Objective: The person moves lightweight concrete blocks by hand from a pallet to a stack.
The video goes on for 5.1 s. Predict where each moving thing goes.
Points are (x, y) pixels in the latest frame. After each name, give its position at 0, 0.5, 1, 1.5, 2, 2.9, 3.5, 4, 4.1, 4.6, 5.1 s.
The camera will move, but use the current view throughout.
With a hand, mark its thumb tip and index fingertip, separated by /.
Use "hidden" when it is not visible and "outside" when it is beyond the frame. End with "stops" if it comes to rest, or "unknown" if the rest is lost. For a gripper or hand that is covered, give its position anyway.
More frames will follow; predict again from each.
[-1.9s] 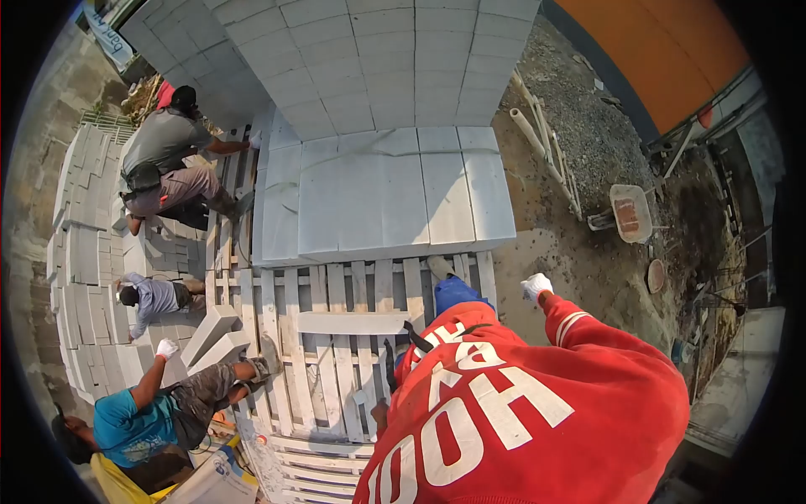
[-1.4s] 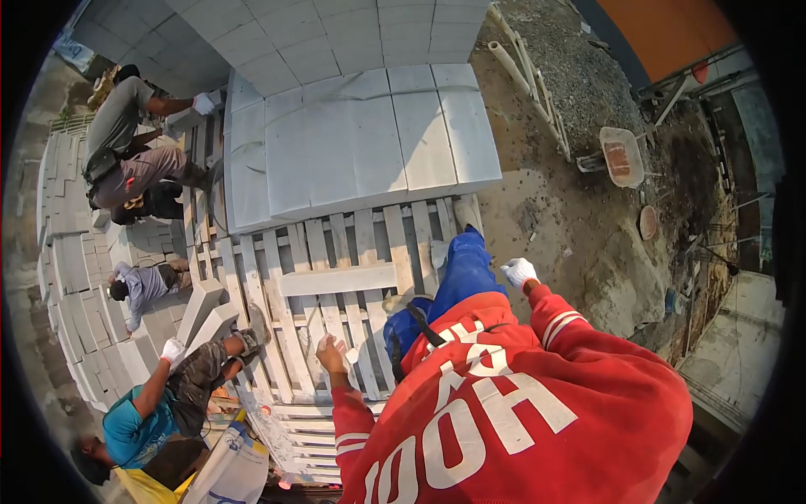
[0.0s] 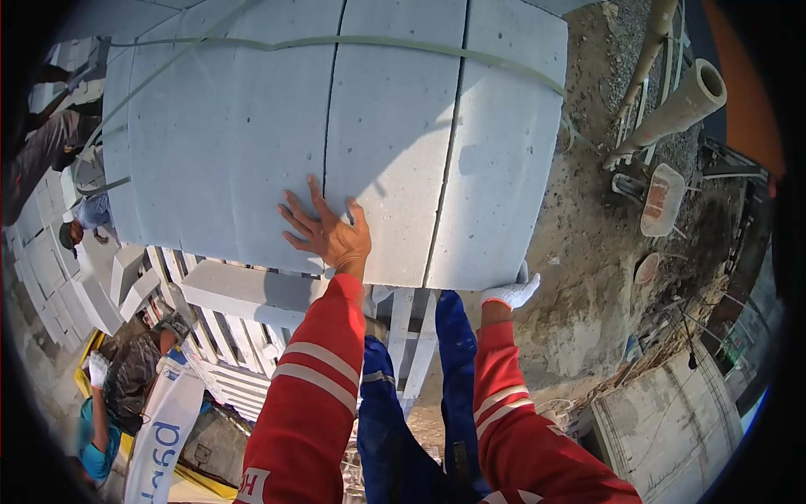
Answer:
light grey concrete block: (501, 151) (499, 167) (496, 147) (529, 181) (529, 214) (538, 315) (449, 419) (259, 300) (235, 287) (201, 254) (203, 253)
left hand: (348, 202)/(309, 179) (341, 206)/(308, 181) (334, 200)/(301, 181) (328, 195)/(294, 176) (442, 290)/(405, 248) (304, 396)/(276, 388) (318, 416)/(297, 407) (305, 417)/(286, 408) (299, 418)/(280, 408) (283, 415)/(270, 405) (286, 403)/(274, 394)
right hand: (541, 277)/(521, 257) (543, 287)/(527, 286) (520, 249)/(506, 239) (519, 290)/(527, 269) (491, 332)/(541, 319) (515, 360)/(563, 330) (478, 452)/(503, 434) (287, 331)/(272, 297) (254, 311)/(242, 282) (206, 273)/(195, 249) (302, 309)/(311, 298)

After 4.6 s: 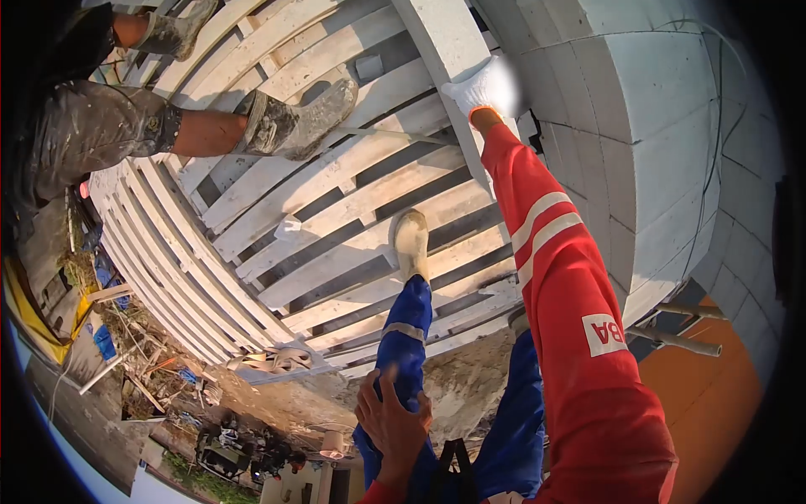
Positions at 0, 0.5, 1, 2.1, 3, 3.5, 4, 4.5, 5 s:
light grey concrete block: (674, 239) (674, 239) (645, 265) (654, 292) (509, 458) (389, 244) (388, 110) (387, 102) (387, 102)
left hand: (419, 398)/(390, 371) (451, 381)/(443, 361) (613, 269)/(613, 254) (625, 346)/(604, 324) outside (369, 369)/(398, 352) (361, 401)/(357, 400) (383, 340)/(367, 324) (626, 225)/(597, 204)
right hand: (447, 87)/(494, 64) (576, 291)/(587, 289) (634, 309)/(630, 305) (653, 327)/(642, 312) (562, 429)/(542, 413) (375, 235)/(425, 181) (359, 122)/(382, 70) (463, 231)/(484, 208) (637, 276)/(639, 273)

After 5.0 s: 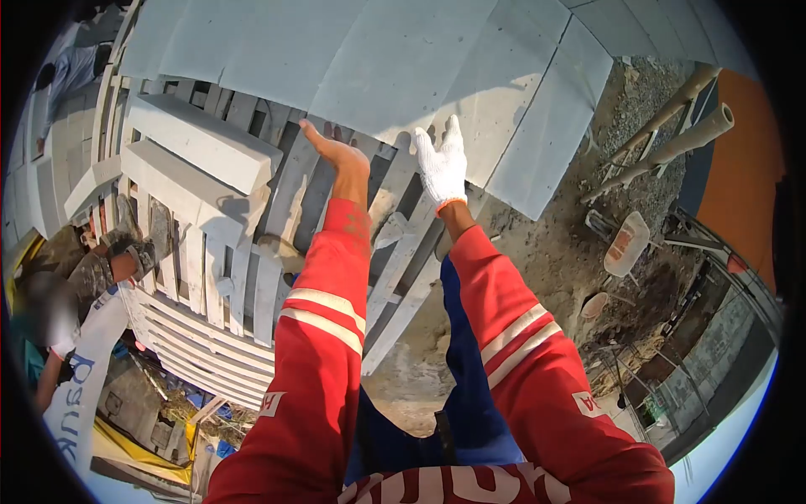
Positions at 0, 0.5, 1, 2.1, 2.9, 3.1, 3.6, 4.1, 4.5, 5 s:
light grey concrete block: (390, 63) (449, 76) (455, 77) (388, 260) (223, 223) (194, 203) (186, 187) (178, 179) stops
light grey concrete block: (283, 44) (283, 44) (283, 44) (283, 44) (283, 44) (283, 44) (283, 44) (283, 44) (298, 34) (305, 8)
left hand: (304, 119)/(311, 119) (385, 133)/(384, 124) (396, 142)/(387, 139) (395, 365)/(410, 350) (231, 329)/(227, 325) (226, 325)/(225, 321) (224, 317)/(223, 313) (238, 254)/(241, 241) (234, 64)/(240, 67) (231, 77)/(228, 76)
right hand: (417, 131)/(455, 118) (457, 153)/(483, 133) (488, 110)/(493, 106) (362, 317)/(408, 270) (216, 238)/(216, 208) (184, 217)/(184, 188) (179, 199)/(177, 163) (295, 180)/(322, 155) (317, 82)/(360, 51) (320, 109)/(352, 49)

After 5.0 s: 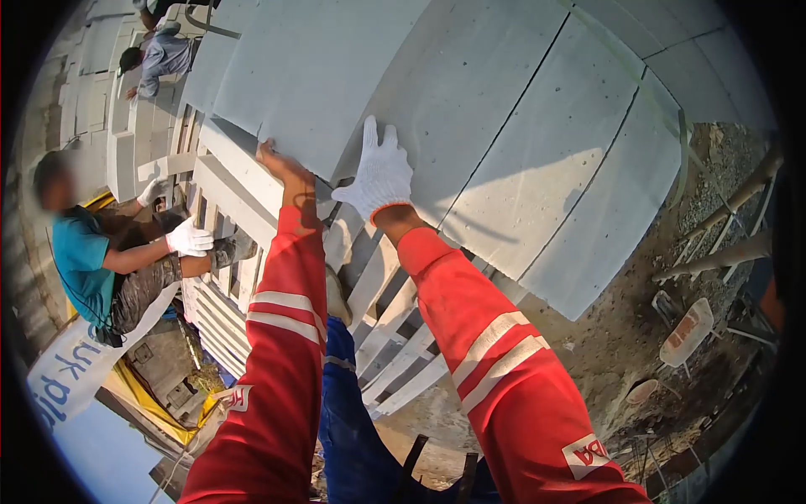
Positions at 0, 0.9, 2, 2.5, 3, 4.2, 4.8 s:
light grey concrete block: (327, 76) (372, 99) (396, 208) (444, 247) (420, 278) (269, 243) (267, 239)
left hand: (268, 139)/(270, 133) (348, 202)/(337, 191) (382, 358)/(343, 324) (418, 366)/(390, 345) (415, 372)/(445, 367) (315, 298)/(341, 295) (274, 305)/(283, 298)
right hand: (339, 188)/(377, 123) (390, 194)/(454, 168) (396, 335)/(459, 321) (410, 207)/(518, 173) (370, 261)/(451, 211) (249, 248)/(237, 215) (244, 252)/(237, 252)

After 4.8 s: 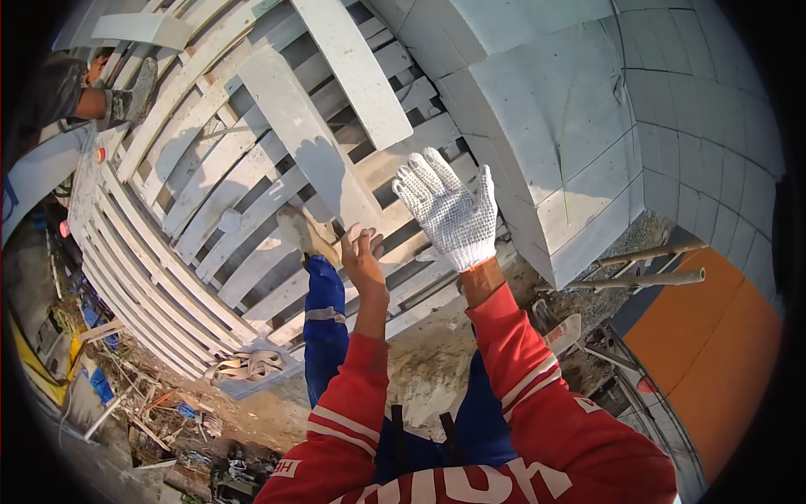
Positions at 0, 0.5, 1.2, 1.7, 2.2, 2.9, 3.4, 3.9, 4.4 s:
light grey concrete block: (542, 76) (542, 76) (542, 76) (542, 76) (542, 76) (542, 76) (542, 76) (542, 76) (504, 23)
left hand: (362, 232)/(358, 225) (559, 233)/(534, 233) (202, 330)/(210, 331) (145, 319)/(154, 313) (205, 304)/(217, 296) (217, 317)/(223, 303) (176, 308)/(180, 289) (195, 345)/(201, 334) (389, 23)/(383, 44)
right hand: (489, 166)/(428, 153) (589, 250)/(542, 229) (559, 386)/(555, 391) (501, 374)/(495, 367) (554, 307)/(539, 308) (581, 270)/(563, 263) (575, 313)/(562, 312) (570, 291)/(561, 296) (499, 38)/(506, 71)

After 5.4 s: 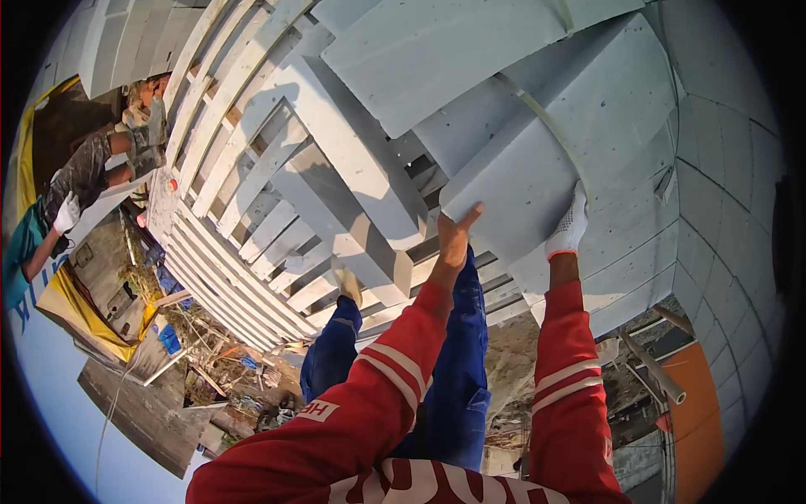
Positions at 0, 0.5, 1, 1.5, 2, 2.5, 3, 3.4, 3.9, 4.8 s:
light grey concrete block: (359, 151) (359, 151) (359, 151) (359, 151) (359, 151) (359, 151) (359, 151) (359, 151) (354, 130) (303, 61)
light grey concrete block: (343, 224) (343, 224) (343, 224) (343, 224) (343, 224) (343, 206) (298, 186) (240, 114) (239, 130) (239, 130)
light grey concrete block: (554, 145) (526, 203) (262, 351) (205, 219) (233, 189) (213, 172) stops
left hand: (481, 206)/(468, 191) (446, 286)/(407, 262) (224, 420)/(223, 399) (226, 275)/(240, 260) (248, 215)/(251, 200) (231, 252)/(245, 244) (257, 256)/(260, 252) (259, 260)/(263, 256) (271, 256)/(275, 252) (270, 247)/(275, 244)
right hand: (581, 184)/(574, 179) (613, 229)/(602, 204) (329, 353)/(338, 330) (187, 189)/(201, 173) (202, 153)/(204, 129) (328, 240)/(348, 209) (284, 206)/(299, 169) (216, 113)/(227, 80) (278, 148)/(283, 111) (253, 88)/(267, 52)

